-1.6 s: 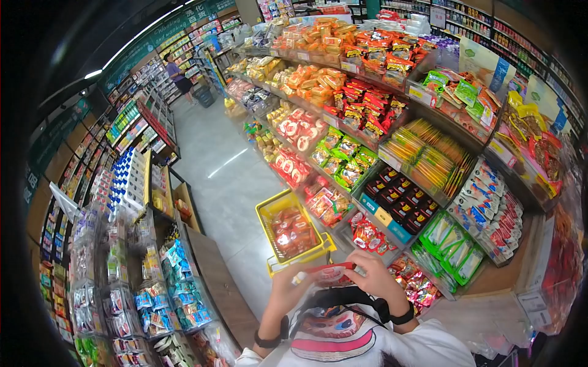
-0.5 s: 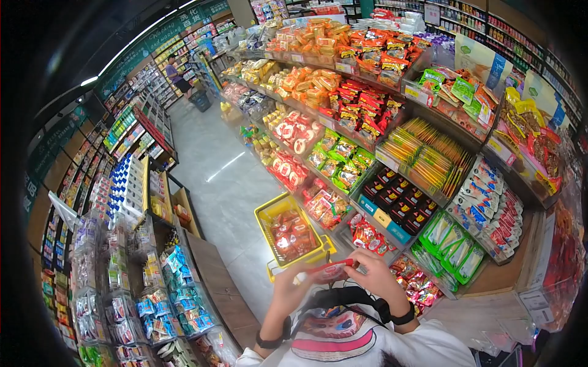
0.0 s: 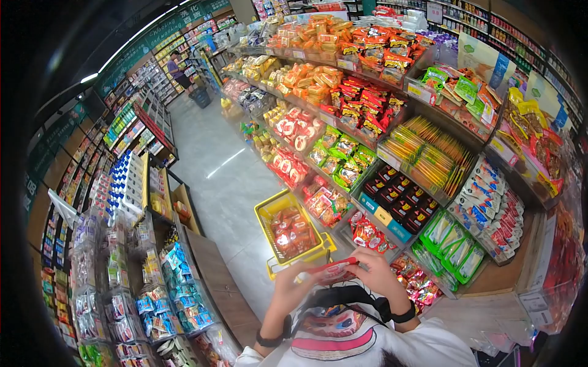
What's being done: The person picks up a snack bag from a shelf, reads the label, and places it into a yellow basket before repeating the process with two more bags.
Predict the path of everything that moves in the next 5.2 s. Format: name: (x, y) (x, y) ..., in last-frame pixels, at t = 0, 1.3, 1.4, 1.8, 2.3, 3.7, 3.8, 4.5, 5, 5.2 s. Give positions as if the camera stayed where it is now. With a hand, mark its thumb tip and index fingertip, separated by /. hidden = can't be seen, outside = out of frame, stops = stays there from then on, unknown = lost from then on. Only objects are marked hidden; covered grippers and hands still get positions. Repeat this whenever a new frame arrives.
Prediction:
red snack bag: (332, 270) (263, 204) (258, 202) (270, 215) (276, 230) hidden hidden hidden hidden hidden
red snack bag: hidden hidden hidden hidden hidden hidden hidden (359, 239) (359, 225) (357, 226)
left hand: (320, 276)/(317, 268) (256, 216)/(253, 219) (252, 212)/(250, 217) (265, 221)/(266, 227) (270, 235)/(270, 237) (325, 237)/(326, 239) (334, 234)/(335, 236) (358, 239)/(354, 232) (360, 226)/(359, 224) (356, 224)/(354, 223)
right hand: (348, 268)/(350, 263) (272, 214)/(275, 208) (265, 210)/(268, 206) (271, 212)/(275, 215) (279, 225)/(284, 228) (360, 256)/(360, 259) (362, 254)/(362, 256) (364, 234)/(362, 236) (364, 231)/(363, 236) (358, 227)/(359, 232)

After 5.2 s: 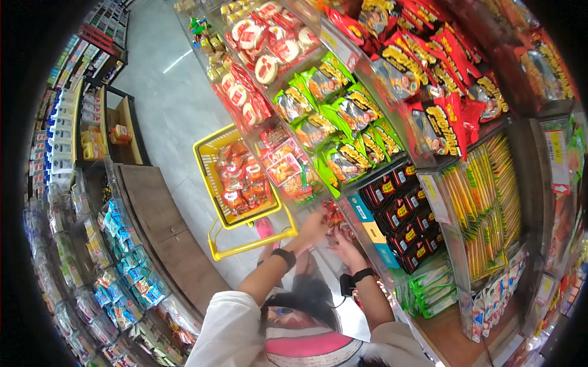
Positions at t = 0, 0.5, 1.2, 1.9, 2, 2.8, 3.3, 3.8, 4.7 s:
yellow shopping basket: (237, 178) (237, 178) (237, 178) (237, 178) (237, 178) (237, 178) (237, 177) (239, 182) (275, 238)
red snack bag: (333, 221) (297, 215) (266, 265) (273, 312) (271, 317) (196, 275) (152, 220) (159, 231) (219, 279)
left hand: (332, 222)/(329, 216) (268, 231)/(265, 227) (198, 354)/(206, 328) outside outside (148, 345)/(153, 336) (121, 260)/(124, 249) (138, 275)/(142, 262) (218, 340)/(224, 329)
right hand: (335, 228)/(333, 224) (277, 240)/(277, 228) (246, 350)/(251, 343) outside outside (180, 356)/(176, 352) (230, 261)/(233, 256) (230, 270)/(233, 261) (280, 316)/(288, 311)

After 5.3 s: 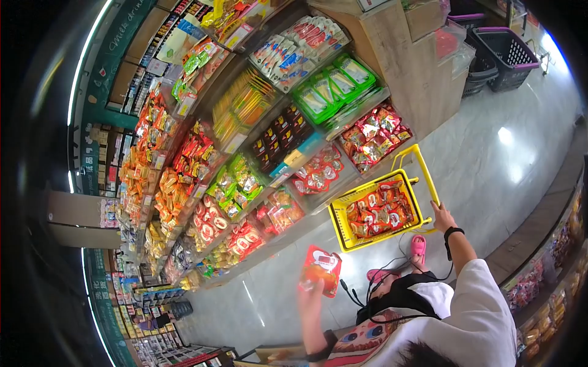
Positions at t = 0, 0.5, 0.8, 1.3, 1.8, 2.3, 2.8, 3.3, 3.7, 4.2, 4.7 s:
red snack bag: (321, 272) (330, 256) (345, 241) (337, 229) (354, 224) (368, 235) (367, 225) stops
left hand: (322, 282)/(315, 272) (333, 272)/(328, 260) (337, 269)/(335, 258) (290, 270)/(294, 263) (300, 249)/(309, 247) (328, 256)/(333, 247) (300, 274)/(299, 274) (302, 296)/(303, 297) (304, 264)/(305, 264) (312, 224)/(313, 221) (320, 186)/(320, 180)
right hand: (440, 221)/(433, 201) (407, 205)/(408, 198) (353, 256)/(350, 242) (311, 262)/(308, 254) (325, 241)/(326, 239) (353, 246)/(353, 241) (403, 281)/(405, 283) (413, 294)/(414, 297) (401, 236)/(402, 237) (352, 212)/(353, 213) (316, 191)/(317, 190)

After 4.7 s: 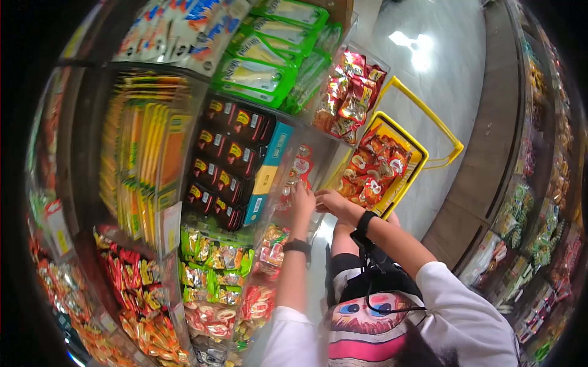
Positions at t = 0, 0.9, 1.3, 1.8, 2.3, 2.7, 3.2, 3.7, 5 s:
red snack bag: hidden (301, 178) (301, 200) (348, 235) (442, 291) (472, 311) (481, 301) (481, 300) (416, 195)
left hand: (309, 189)/(302, 181) (295, 170)/(296, 173) (303, 198)/(316, 197) (367, 260)/(367, 242) (467, 332)/(465, 317) (483, 348)/(487, 336) (487, 342)/(488, 332) (479, 341)/(480, 337) (413, 220)/(405, 208)
right hand: (313, 199)/(310, 197) (295, 181)/(301, 181) (324, 227)/(321, 213) (441, 238)/(432, 229) (506, 311)/(507, 300) (488, 338)/(492, 327) (496, 328)/(498, 321) (498, 327)/(501, 321) (443, 210)/(441, 211)

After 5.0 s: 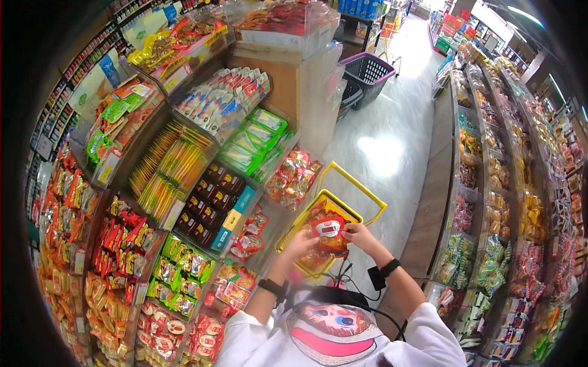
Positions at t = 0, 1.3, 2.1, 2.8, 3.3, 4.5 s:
red snack bag: (329, 233) (298, 226) hidden hidden hidden hidden
red snack bag: hidden hidden hidden (255, 253) (268, 247) (330, 282)
left hand: (320, 239)/(316, 236) (272, 256)/(273, 260) (248, 249)/(253, 248) (252, 248)/(254, 243) (273, 253)/(270, 248) (321, 292)/(313, 288)
right hand: (341, 232)/(341, 234) (349, 261)/(349, 260) (267, 255)/(268, 254) (259, 251)/(256, 240) (274, 247)/(270, 243) (330, 285)/(320, 282)

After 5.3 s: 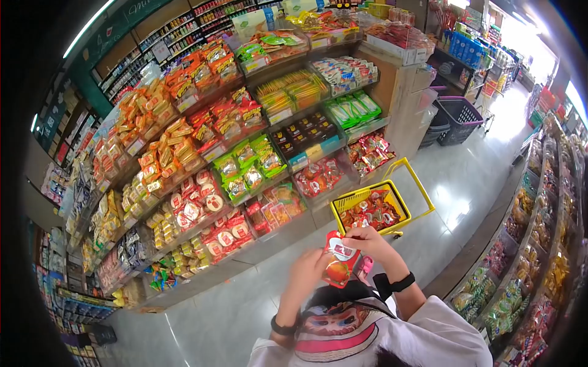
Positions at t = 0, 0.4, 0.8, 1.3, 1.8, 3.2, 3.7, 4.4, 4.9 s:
red snack bag: (340, 259) (325, 269) (333, 270) (341, 259) (341, 235) (360, 223) (362, 219) (362, 219) hidden
left hand: (328, 257)/(323, 258) (302, 272)/(303, 273) (311, 270)/(312, 273) (323, 253)/(316, 265) (331, 227)/(330, 238) (358, 221)/(355, 223) (340, 239)/(333, 235) (335, 218)/(333, 222) (332, 183)/(334, 185)
right hand: (345, 242)/(341, 243) (322, 254)/(319, 255) (333, 252)/(333, 255) (343, 236)/(343, 240) (355, 237)/(354, 235) (375, 212)/(375, 210) (403, 207)/(403, 211) (373, 186)/(372, 189) (341, 173)/(339, 176)

